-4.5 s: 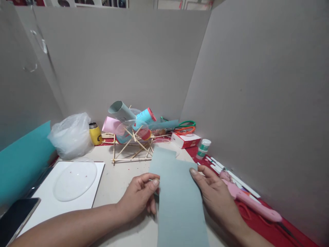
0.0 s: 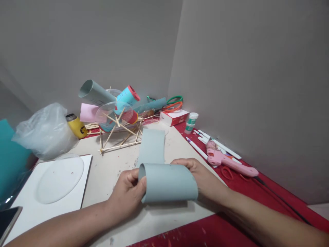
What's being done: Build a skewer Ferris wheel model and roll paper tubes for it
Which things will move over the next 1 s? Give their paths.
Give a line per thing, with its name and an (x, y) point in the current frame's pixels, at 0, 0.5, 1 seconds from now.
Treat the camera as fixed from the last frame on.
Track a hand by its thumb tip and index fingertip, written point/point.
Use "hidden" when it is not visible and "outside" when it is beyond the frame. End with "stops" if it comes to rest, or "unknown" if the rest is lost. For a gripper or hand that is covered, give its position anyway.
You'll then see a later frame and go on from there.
gray-green paper sheet: (169, 183) (171, 180) (174, 190)
left hand: (156, 182)/(149, 192) (150, 177)/(144, 195) (151, 184)/(153, 202)
right hand: (168, 178)/(174, 182) (167, 177)/(171, 177) (170, 179)/(166, 176)

